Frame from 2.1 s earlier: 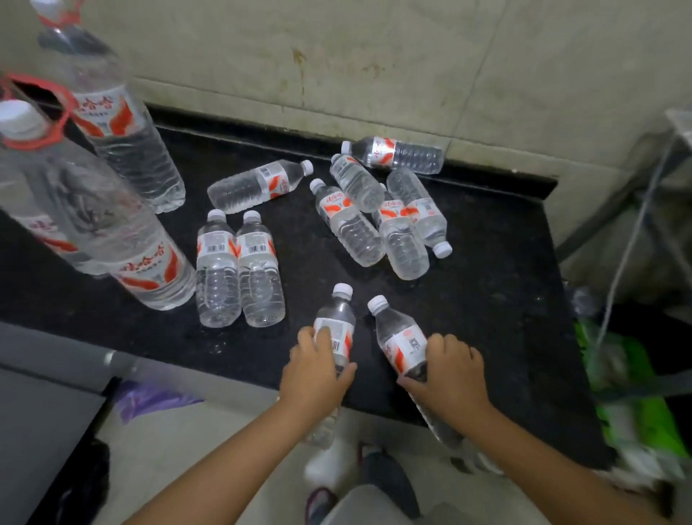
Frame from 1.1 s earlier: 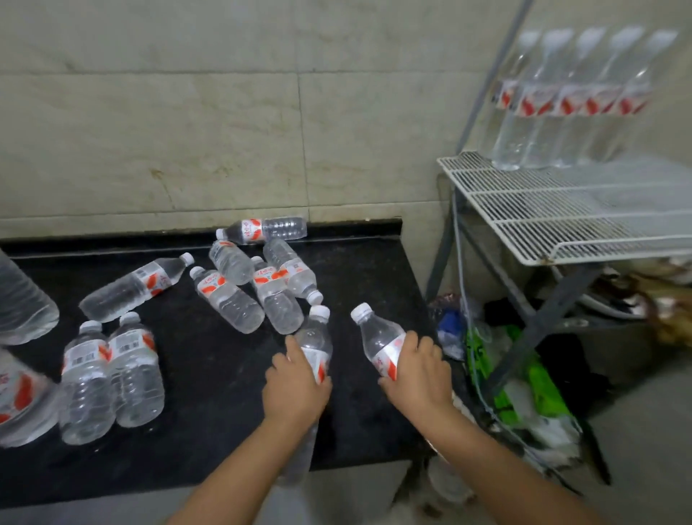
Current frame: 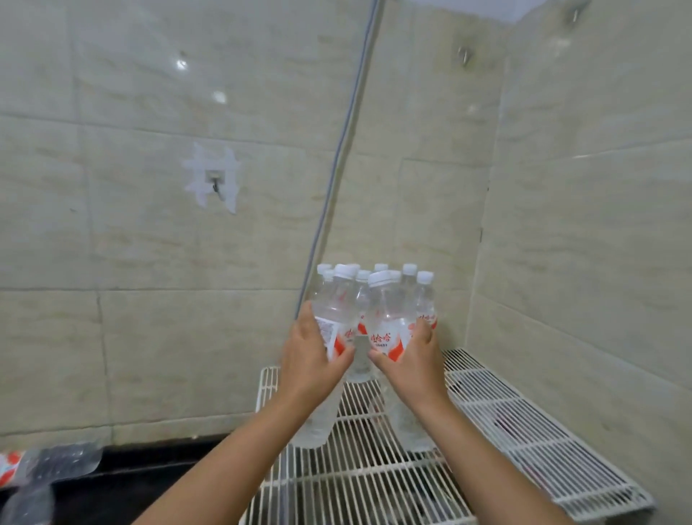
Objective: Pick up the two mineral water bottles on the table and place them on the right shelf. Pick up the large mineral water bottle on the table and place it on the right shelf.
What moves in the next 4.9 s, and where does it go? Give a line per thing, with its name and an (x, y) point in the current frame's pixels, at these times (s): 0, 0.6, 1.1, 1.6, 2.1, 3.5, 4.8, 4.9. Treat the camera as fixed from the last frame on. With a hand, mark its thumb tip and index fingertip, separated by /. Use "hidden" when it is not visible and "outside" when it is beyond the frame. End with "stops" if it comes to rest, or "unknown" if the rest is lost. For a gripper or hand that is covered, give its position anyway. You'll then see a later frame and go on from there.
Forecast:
small water bottle with red and white label: (329, 355) (335, 339) stops
small water bottle with red and white label: (398, 357) (372, 338) (376, 342) stops
left hand: (357, 339)/(325, 296) (356, 341)/(326, 305) (342, 361)/(332, 332) (346, 361)/(327, 332) (306, 388)/(288, 363) unknown
right hand: (365, 350)/(411, 314) (356, 336)/(370, 315) (365, 363)/(375, 342) (362, 361)/(378, 337) (368, 376)/(382, 353) unknown

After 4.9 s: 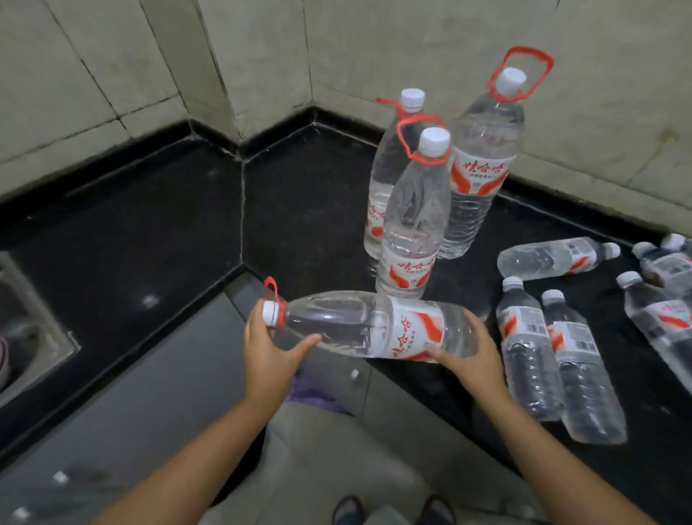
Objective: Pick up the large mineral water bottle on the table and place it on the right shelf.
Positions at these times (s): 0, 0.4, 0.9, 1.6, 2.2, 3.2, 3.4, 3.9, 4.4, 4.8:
large water bottle with red handle: (375, 327) (384, 330) (392, 350) outside hidden hidden hidden hidden hidden hidden
left hand: (320, 335)/(289, 309) (327, 342)/(303, 331) (338, 351)/(307, 330) outside unknown
right hand: (421, 353)/(448, 311) (436, 342)/(470, 307) (448, 366)/(484, 334) outside unknown

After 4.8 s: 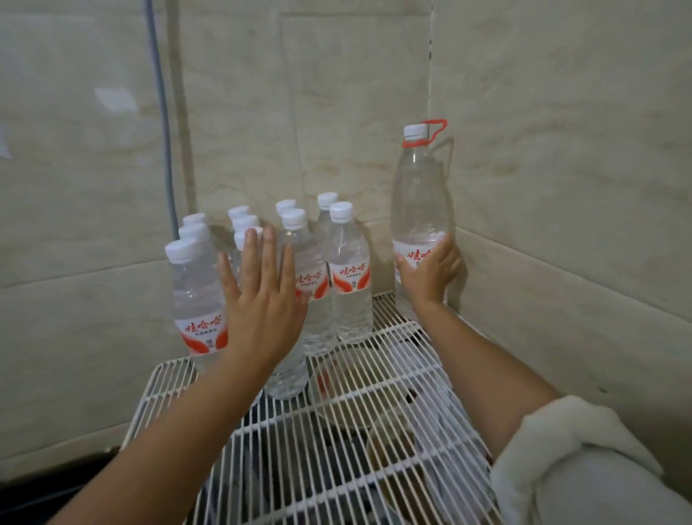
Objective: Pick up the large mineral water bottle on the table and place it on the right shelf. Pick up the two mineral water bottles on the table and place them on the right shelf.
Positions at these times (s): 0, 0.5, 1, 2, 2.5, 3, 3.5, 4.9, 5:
right hand: (394, 254)/(448, 235) (393, 251)/(443, 233) (395, 276)/(419, 238) unknown

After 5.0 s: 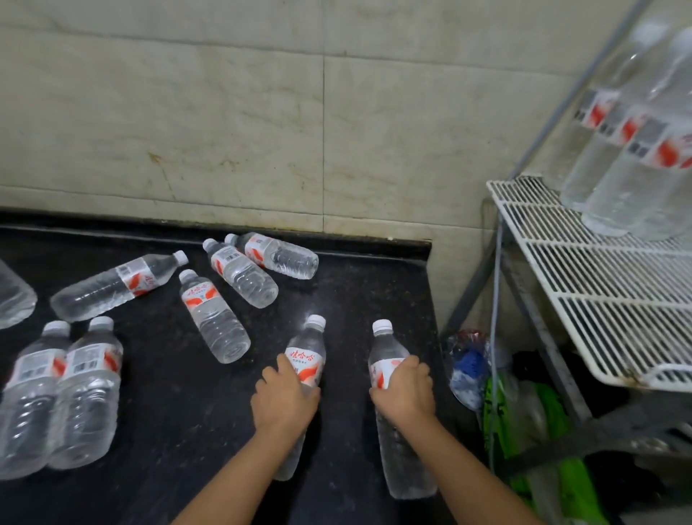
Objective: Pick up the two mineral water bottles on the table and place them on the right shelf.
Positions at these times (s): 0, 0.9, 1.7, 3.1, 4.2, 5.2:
small water bottle with red and white label: (298, 394) (685, 147) outside outside stops
small water bottle with red and white label: (396, 407) outside outside outside outside outside
left hand: (313, 381)/(279, 355) outside/(675, 86) outside outside (654, 233)/(622, 190) (17, 517)/outside
right hand: (372, 385)/(407, 360) outside outside outside outside (150, 419)/(165, 378)

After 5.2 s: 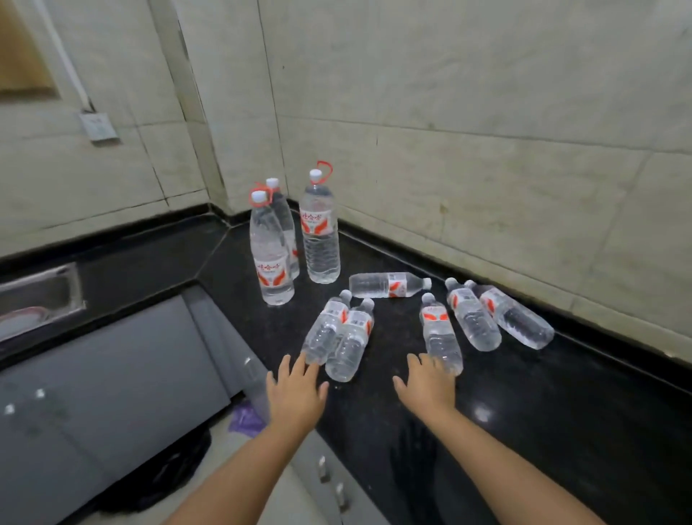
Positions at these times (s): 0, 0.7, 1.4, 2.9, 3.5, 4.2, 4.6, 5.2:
small water bottle with red and white label: (327, 328) (321, 316) (306, 327) hidden outside outside outside outside
small water bottle with red and white label: (351, 341) (344, 327) (349, 350) hidden hidden hidden hidden hidden
left hand: (325, 377)/(315, 351) (324, 334)/(320, 315) (318, 337)/(311, 313) unknown
right hand: (394, 373)/(408, 354) (341, 327)/(363, 325) (353, 363)/(390, 342) unknown

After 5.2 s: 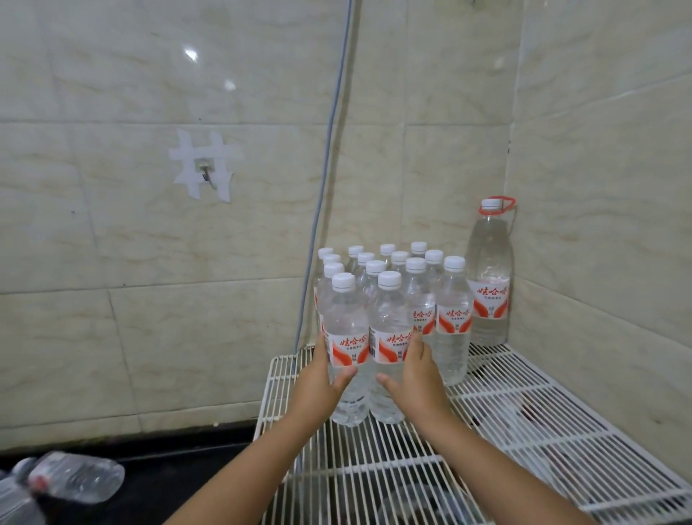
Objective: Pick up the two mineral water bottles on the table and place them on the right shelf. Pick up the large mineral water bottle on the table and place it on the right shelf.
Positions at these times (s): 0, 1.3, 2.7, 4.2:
right hand: (373, 371)/(413, 319) outside outside outside

